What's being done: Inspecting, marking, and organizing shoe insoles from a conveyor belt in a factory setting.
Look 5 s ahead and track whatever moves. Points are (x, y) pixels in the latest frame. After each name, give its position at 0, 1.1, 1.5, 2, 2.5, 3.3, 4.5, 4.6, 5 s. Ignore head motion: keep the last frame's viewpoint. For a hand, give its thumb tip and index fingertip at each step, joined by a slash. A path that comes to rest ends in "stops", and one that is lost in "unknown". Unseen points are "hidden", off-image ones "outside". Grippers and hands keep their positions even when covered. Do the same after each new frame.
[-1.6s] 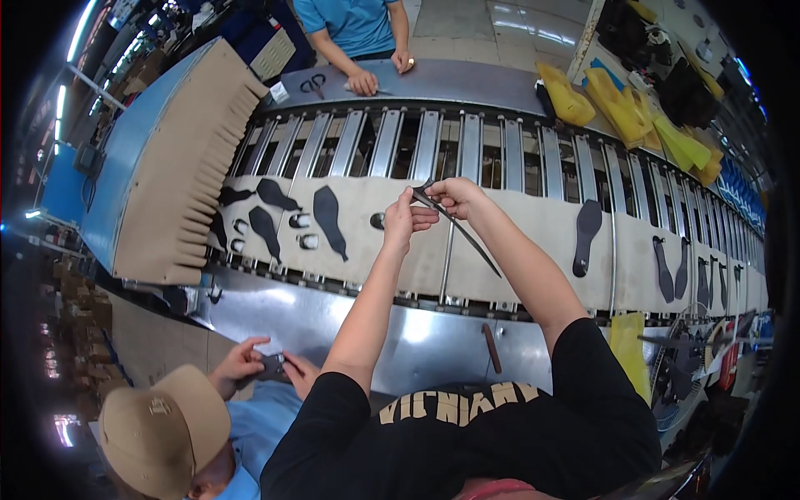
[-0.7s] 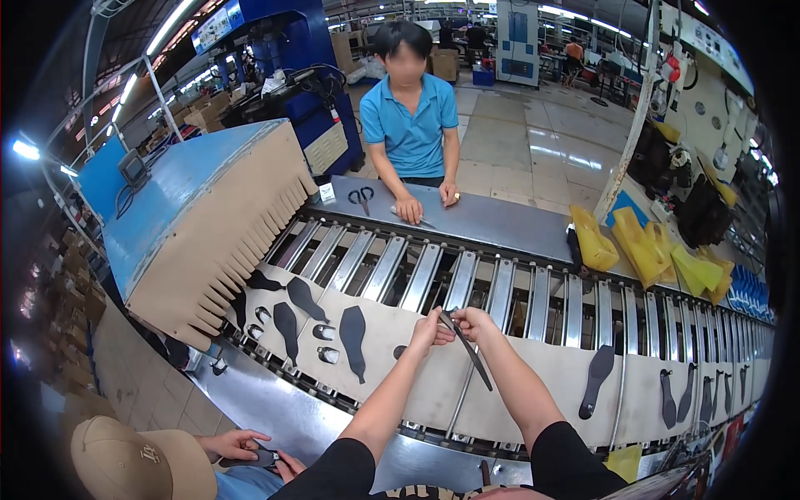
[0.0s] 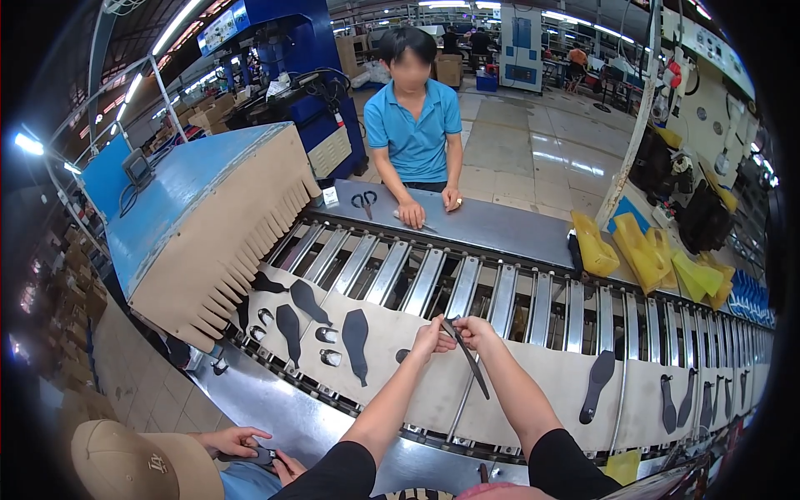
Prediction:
black shoe sole with heel: (469, 355) (465, 357) (462, 359) (462, 368) (465, 375) (460, 377) (470, 460) (469, 460) (458, 462)
left hand: (441, 314)/(448, 331) (438, 314)/(447, 332) (437, 318)/(446, 334) (439, 326)/(446, 340) (438, 334)/(447, 346) (434, 359)/(448, 365) (418, 434)/(435, 428) (418, 436)/(436, 430) (413, 439)/(432, 439)
right hand: (453, 322)/(458, 323) (452, 323)/(456, 324) (450, 323)/(452, 325) (452, 331)/(458, 332) (453, 337)/(457, 339) (446, 358)/(446, 363) (429, 446)/(435, 441) (433, 449)/(439, 445) (432, 459)/(437, 455)

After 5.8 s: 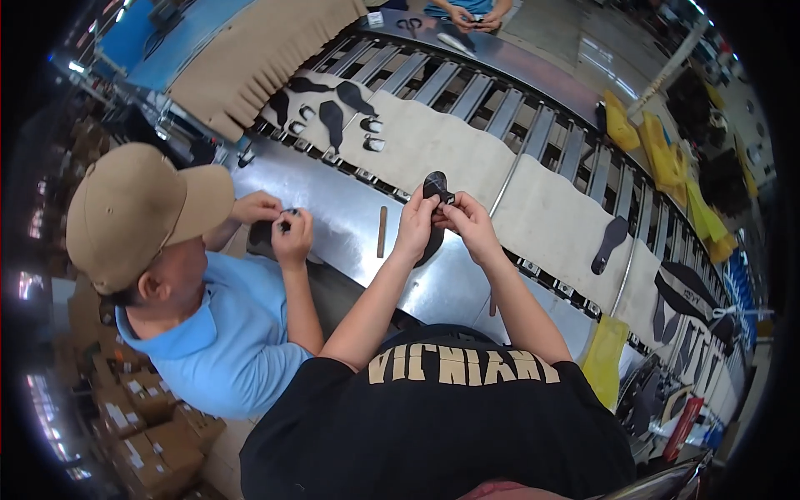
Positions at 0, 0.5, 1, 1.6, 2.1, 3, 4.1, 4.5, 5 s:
black shoe sole with heel: (434, 222) (417, 237) (414, 243) (414, 240) (417, 246) (419, 254) stops
left hand: (434, 196)/(441, 191) (416, 209)/(424, 198) (412, 211)/(420, 201) (412, 210)/(420, 201) (417, 215)/(425, 207) (414, 222)/(425, 213) (420, 217)/(430, 209) unknown
right hand: (445, 205)/(444, 207) (432, 216)/(426, 214) (424, 220)/(419, 220) (425, 218)/(419, 215) (428, 222)/(422, 217) (440, 297)/(442, 265) stops

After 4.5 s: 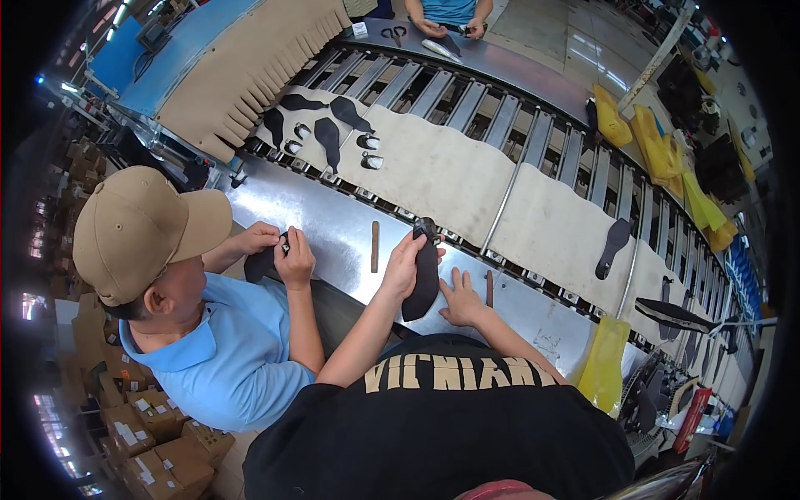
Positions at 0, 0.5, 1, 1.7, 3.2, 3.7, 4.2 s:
black shoe sole with heel: (425, 270) (425, 272) (428, 272) (424, 279) (355, 252) stops

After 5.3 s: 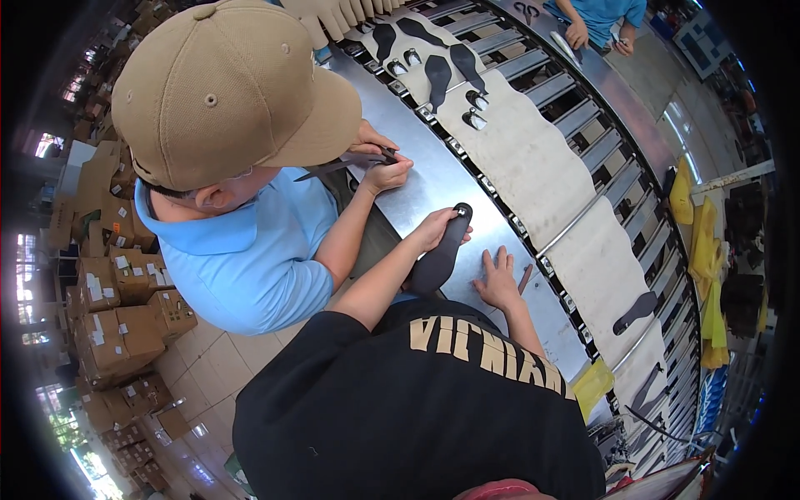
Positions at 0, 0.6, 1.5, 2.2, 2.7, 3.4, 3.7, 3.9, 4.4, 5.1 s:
black shoe sole with heel: (441, 252) (439, 246) (435, 247) (435, 247) (434, 245) (433, 242) (431, 246) (431, 241) (450, 225) (449, 255)
left hand: (455, 211)/(464, 216) (464, 221)/(471, 218) (458, 223)/(461, 229) (461, 221)/(465, 228) (458, 223)/(463, 227) (455, 221)/(462, 224) (454, 223)/(462, 227) (449, 217)/(459, 215) (463, 211)/(471, 198) (469, 236)/(475, 228)

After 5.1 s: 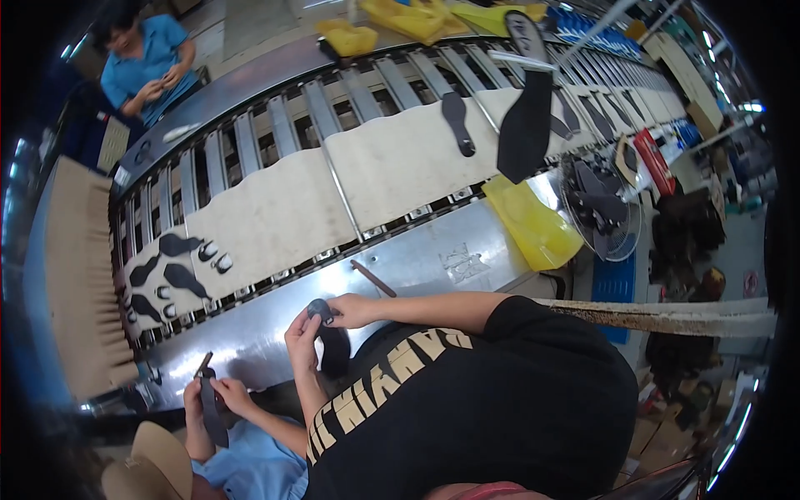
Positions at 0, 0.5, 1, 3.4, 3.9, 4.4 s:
black shoe sole with heel: (331, 340) (413, 220) hidden hidden hidden hidden
left hand: (317, 317)/(313, 306) (311, 305)/(300, 291) (296, 317)/(296, 312) (300, 307)/(300, 311) stops
right hand: (328, 326)/(327, 316) (445, 197)/(438, 202) (529, 185)/(524, 182) (386, 234)/(386, 228) stops

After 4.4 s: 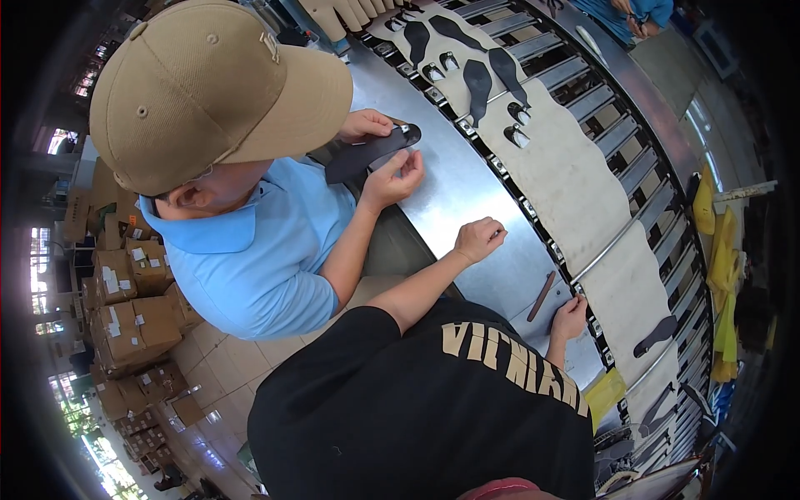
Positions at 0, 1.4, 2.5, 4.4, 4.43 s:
black shoe sole with heel: (371, 152) (432, 204) (497, 234) (499, 243) (504, 236)
flat brown stick tool: (541, 296) (541, 296) (546, 285) (579, 232) (572, 229)
left hand: (504, 234)/(499, 234) (466, 224)/(463, 206) (504, 186)/(511, 179) (518, 220)/(527, 178) (517, 214)/(526, 171)
right hand: (576, 299)/(579, 295) (559, 297)/(566, 300) (544, 295)/(549, 296) (578, 236)/(561, 223) (575, 234)/(560, 222)

